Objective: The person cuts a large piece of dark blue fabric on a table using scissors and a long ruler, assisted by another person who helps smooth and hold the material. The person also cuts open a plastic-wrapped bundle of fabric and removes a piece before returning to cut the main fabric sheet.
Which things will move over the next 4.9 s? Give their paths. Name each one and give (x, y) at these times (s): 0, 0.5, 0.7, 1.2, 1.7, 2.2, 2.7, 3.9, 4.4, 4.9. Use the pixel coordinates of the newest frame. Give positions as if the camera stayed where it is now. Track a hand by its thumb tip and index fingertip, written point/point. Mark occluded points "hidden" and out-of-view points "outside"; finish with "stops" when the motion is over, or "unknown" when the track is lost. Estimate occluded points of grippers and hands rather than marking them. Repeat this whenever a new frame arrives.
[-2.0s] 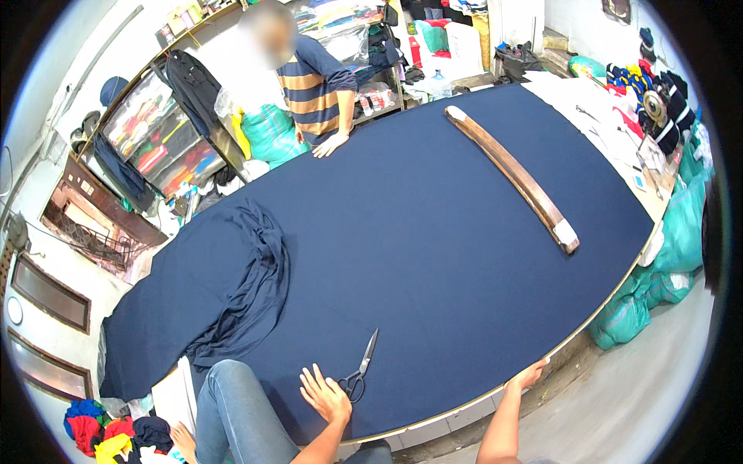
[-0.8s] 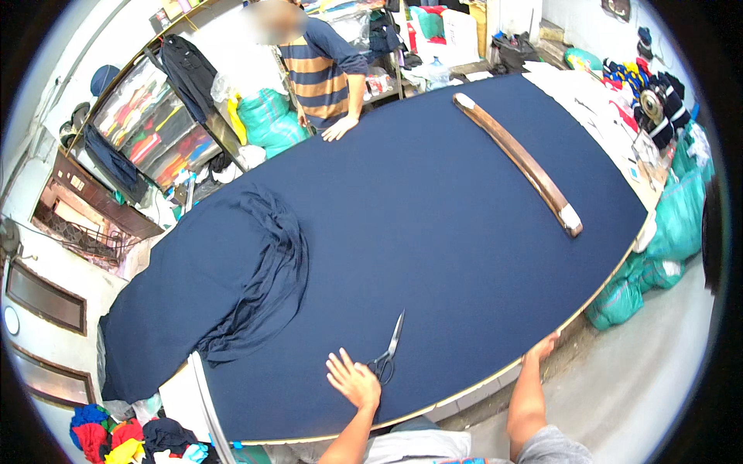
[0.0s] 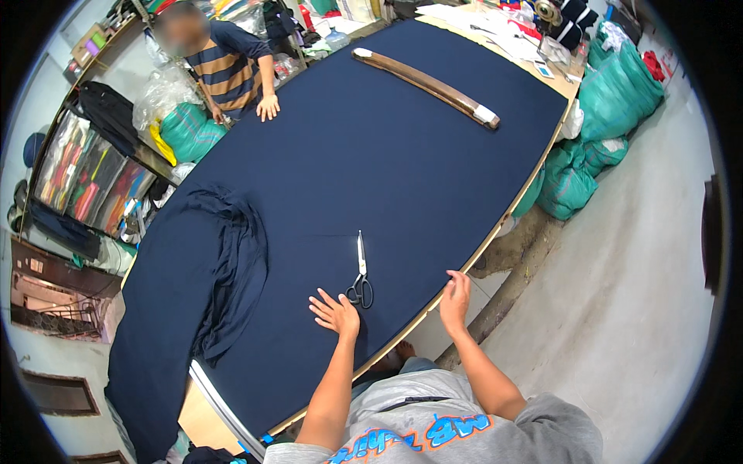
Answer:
black-handled tailor scissors: (362, 274) (362, 274) (362, 274) (362, 274) (362, 274) (362, 274) (362, 274) (370, 276) (412, 304) (414, 240)
large dark blue fabric sheet: (186, 296) (186, 296) (186, 296) (186, 296) (186, 296) (186, 296) (186, 296) (177, 309) (199, 293) (191, 313)
left hand: (341, 296)/(317, 290) (313, 360)/(297, 349) (309, 371)/(292, 359) (314, 366)/(297, 355) (313, 366)/(295, 355) (309, 365)/(292, 356) (309, 365)/(293, 358) (333, 367)/(325, 362) (279, 354)/(250, 362) (322, 353)/(309, 351)
right hand: (449, 282)/(449, 272) (392, 292)/(392, 270) (398, 298)/(396, 277) (431, 322)/(425, 298) (434, 325)/(423, 300) (429, 312)/(419, 300) (396, 296)/(393, 291) (373, 285)/(383, 275) (425, 321)/(419, 308) (426, 260)/(425, 238)

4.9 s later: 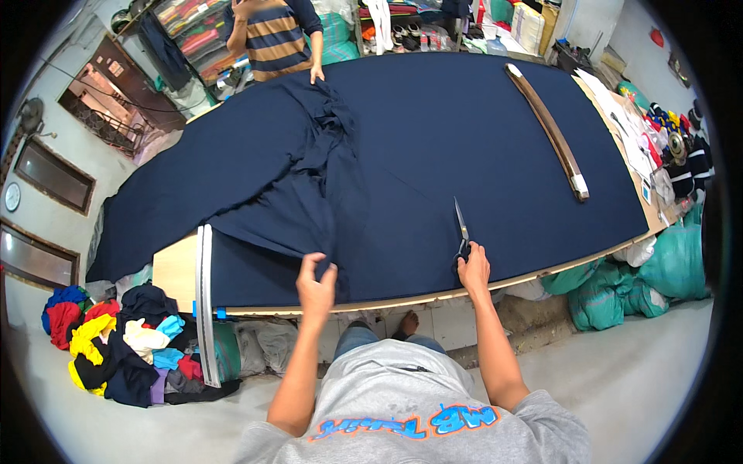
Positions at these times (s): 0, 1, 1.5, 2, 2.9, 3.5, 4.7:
large dark blue fabric sheet: (244, 168) (161, 192) (150, 200) (168, 204) (151, 208) (173, 209) (147, 204)
left hand: (333, 265)/(323, 257) (262, 235)/(288, 235) (197, 239)/(206, 235) (192, 302)/(200, 305) (158, 296)/(166, 294) (175, 288)/(180, 289) (177, 311)/(196, 301)
right hand: (461, 259)/(472, 241) (352, 261)/(342, 246) (378, 278)/(377, 265) (360, 295)/(365, 286) (341, 254)/(342, 255) (338, 268)/(345, 277) (274, 288)/(284, 287)

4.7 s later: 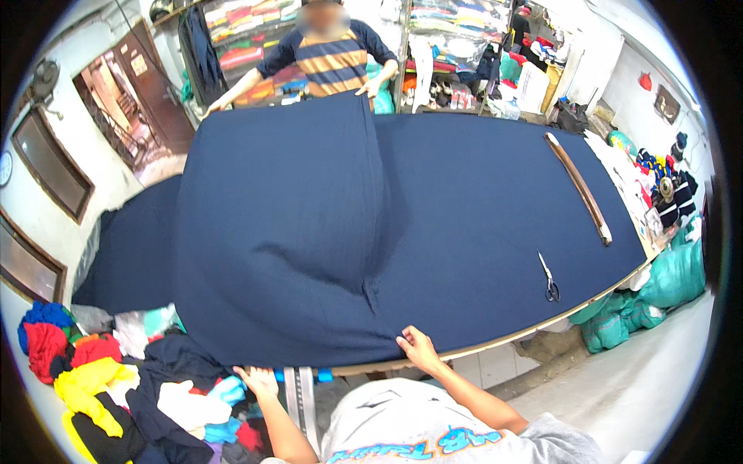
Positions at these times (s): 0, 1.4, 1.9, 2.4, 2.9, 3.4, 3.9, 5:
large dark blue fabric sheet: (267, 226) (271, 248) (302, 239) (341, 234) stops
fabric end cutter with blue handle: hidden hidden hidden hidden hidden hidden (301, 163) (282, 383)
left hand: (231, 367)/(250, 354) (263, 357)/(265, 357) (313, 325)/(342, 332) outside (638, 431)/(637, 400) (417, 332)/(421, 327) (329, 340)/(331, 326) (262, 410)/(263, 411)
right hand: (397, 339)/(404, 338) (403, 341)/(410, 342) (401, 346)/(409, 349) (413, 350)/(417, 354) (451, 337)/(450, 341) (468, 329)/(465, 333) (472, 328)/(470, 332) (455, 324)/(450, 316)

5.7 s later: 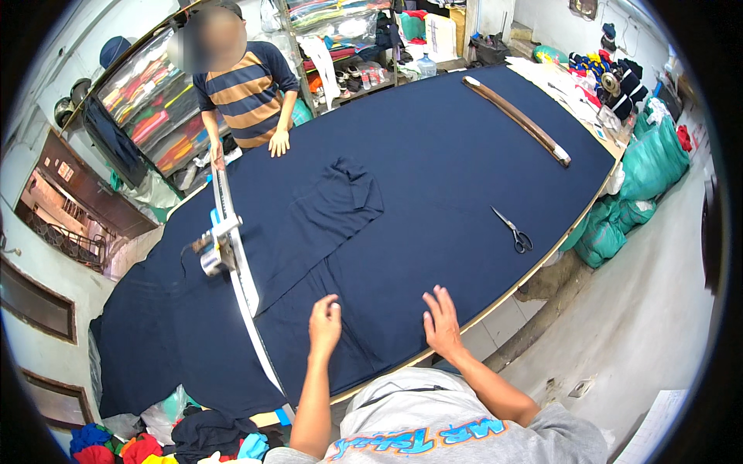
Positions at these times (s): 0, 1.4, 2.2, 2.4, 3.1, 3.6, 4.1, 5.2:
black-handled tailor scissors: (514, 230) (514, 230) (514, 230) (514, 230) (514, 230) (514, 230) (517, 228) (615, 226)
large dark blue fabric sheet: (180, 307) (183, 316) (181, 324) (186, 311) (184, 275) (222, 255) (263, 226) (496, 126)
dark blue fabric offcut strip: (319, 267) (318, 268) (417, 297) (435, 302) (340, 303) hidden hidden hidden
left hand: (335, 304)/(333, 299) (270, 396)/(260, 405) (265, 401)/(261, 409) (262, 388)/(264, 389) (274, 365)/(313, 348) (240, 426)/(241, 427) (291, 310)/(281, 323) (543, 147)/(539, 150)
right hand: (428, 315)/(426, 296) (364, 343)/(373, 330) (433, 325)/(428, 312) (447, 333)/(445, 317) (318, 363)/(306, 348) (379, 336)/(370, 331) (511, 238)/(518, 226) (608, 233)/(606, 236)

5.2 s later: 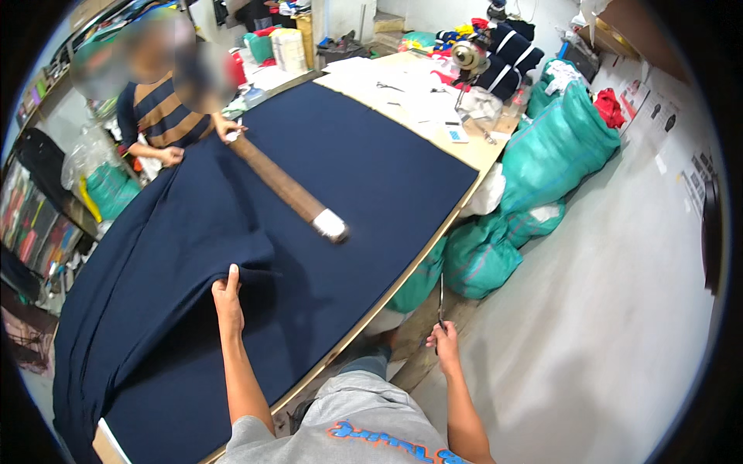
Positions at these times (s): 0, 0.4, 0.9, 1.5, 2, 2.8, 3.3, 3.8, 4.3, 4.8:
black-handled tailor scissors: (441, 316) (487, 252) (451, 146) (446, 134) stops
large dark blue fabric sheet: (163, 261) (206, 204) (209, 212) (196, 237) (193, 258) (173, 270) (179, 282) (211, 232) (307, 147) (312, 173)
left hand: (228, 266)/(234, 266) (261, 225)/(266, 238) (256, 291)/(248, 294) (258, 317)/(264, 325) (277, 345)/(281, 354) (288, 317)/(293, 329) (297, 324)/(300, 320) (330, 276)/(337, 276) (390, 208)/(392, 208) (308, 283)/(307, 290)
right hand: (432, 323)/(432, 324) (482, 264)/(483, 268) (446, 162)/(453, 157) (443, 147)/(445, 138) (426, 160)/(419, 146) (432, 168)/(427, 155) (423, 176)/(420, 164) (342, 243)/(336, 274) (436, 152)/(447, 163) (447, 167)/(451, 174)

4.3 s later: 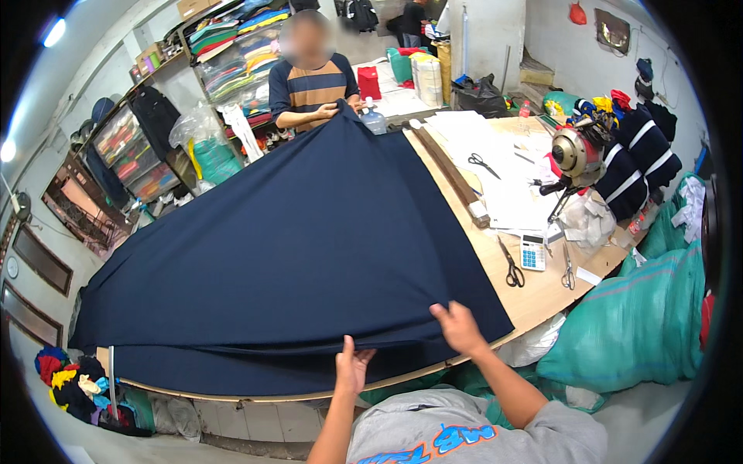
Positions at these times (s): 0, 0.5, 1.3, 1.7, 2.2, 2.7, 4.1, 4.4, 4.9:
large dark blue fabric sheet: (284, 249) (320, 259) (322, 266) (329, 270) (327, 266) (332, 268) (336, 277) (347, 276) (335, 285)
left hand: (346, 338)/(359, 335) (277, 343)/(281, 344) (236, 362)/(243, 368) (229, 370)/(235, 376) (219, 375)/(223, 372) (218, 356)/(220, 350) (238, 368)/(250, 375) (233, 380)/(244, 383) (255, 384)/(267, 390)
right hand: (433, 306)/(447, 321) (473, 313)/(478, 320) (476, 341)/(484, 338) (477, 343)/(484, 341) (487, 326)/(485, 328) (525, 268)/(520, 267) (498, 314)/(503, 321) (520, 300)/(522, 302) (510, 313)/(513, 317)

